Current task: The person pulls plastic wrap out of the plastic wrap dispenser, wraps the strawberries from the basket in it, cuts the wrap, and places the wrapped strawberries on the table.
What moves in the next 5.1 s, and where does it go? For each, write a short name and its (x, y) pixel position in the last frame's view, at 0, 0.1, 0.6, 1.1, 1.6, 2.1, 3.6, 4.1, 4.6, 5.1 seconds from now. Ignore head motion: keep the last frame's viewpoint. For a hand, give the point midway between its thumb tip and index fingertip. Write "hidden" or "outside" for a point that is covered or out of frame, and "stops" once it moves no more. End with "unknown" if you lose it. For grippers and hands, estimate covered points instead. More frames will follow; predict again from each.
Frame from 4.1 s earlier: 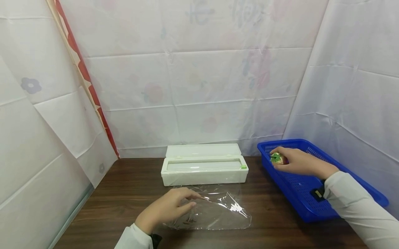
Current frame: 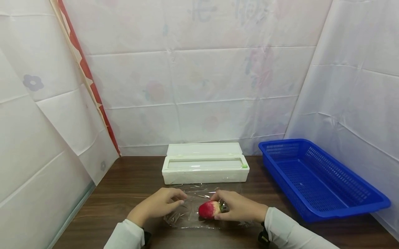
left hand: (180, 201) (183, 203) (194, 207) (198, 212) (198, 213) (193, 212) (183, 227) (184, 225) (184, 223) (183, 222)
right hand: (207, 211) (207, 212) (206, 213) (206, 215) (205, 215) (212, 210) (231, 229) (230, 228) (229, 228) (228, 222)

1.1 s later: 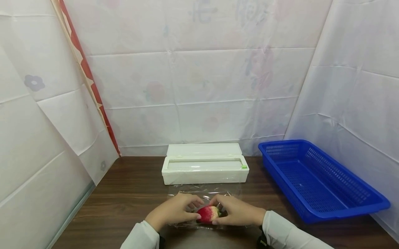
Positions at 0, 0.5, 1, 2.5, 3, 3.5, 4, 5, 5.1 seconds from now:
left hand: (198, 212) (198, 213) (193, 212) (183, 227) (183, 225) (183, 223) (183, 222) (189, 223) (189, 221)
right hand: (205, 215) (205, 215) (211, 211) (230, 229) (230, 229) (228, 229) (228, 222) (223, 220) (223, 221)

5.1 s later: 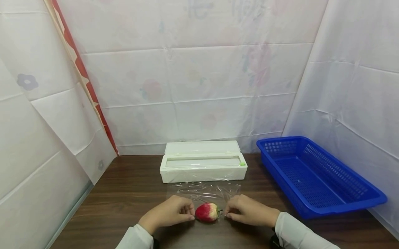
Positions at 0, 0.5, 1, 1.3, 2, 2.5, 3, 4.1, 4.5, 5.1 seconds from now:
red strawberry: (207, 212) (206, 208) (207, 208) (206, 204) (205, 201) stops
left hand: (188, 219) (190, 212) (190, 209) (189, 205) (188, 201) (186, 197) (186, 200) (206, 202) (205, 204) (204, 200)
right hand: (221, 218) (216, 208) (217, 204) (216, 200) (214, 196) (214, 192) (215, 195) (213, 198) (217, 194) (205, 200)

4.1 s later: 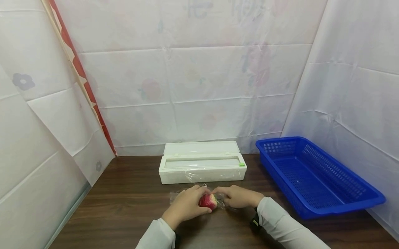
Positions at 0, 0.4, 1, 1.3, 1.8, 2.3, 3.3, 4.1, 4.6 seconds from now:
red strawberry: (208, 201) (208, 202) (206, 200) (206, 201) (205, 198) (203, 197) (204, 193) (203, 191) (203, 190)
clear plastic wrap sheet: (206, 198) (207, 198) (206, 196) (205, 196) (204, 194) (201, 194) (203, 192) (203, 190) (203, 189)
left hand: (206, 203) (205, 205) (204, 201) (200, 201) (196, 202) (188, 195) (196, 200) (197, 197) (198, 194)
right hand: (212, 199) (217, 195) (204, 201) (199, 204) (199, 199) (197, 195) (196, 188) (199, 185) (202, 188)

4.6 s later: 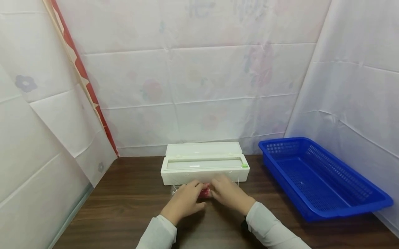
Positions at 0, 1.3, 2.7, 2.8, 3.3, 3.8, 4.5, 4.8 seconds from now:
left hand: (200, 195) (200, 192) (159, 166) stops
right hand: (205, 189) (204, 189) (204, 190) (204, 190) (202, 190) (215, 169) (236, 166) (238, 168)

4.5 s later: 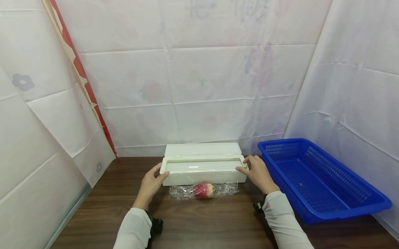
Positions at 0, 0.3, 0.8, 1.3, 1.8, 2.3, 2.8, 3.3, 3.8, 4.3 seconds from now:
green slide cutter: (245, 166) (244, 167) (243, 167) (242, 167) (240, 167) (237, 167) (234, 167) stops
right hand: (236, 167) (237, 169) (236, 169) (236, 169) (234, 170) (232, 169) (232, 169) (231, 163) (227, 170) (227, 170)

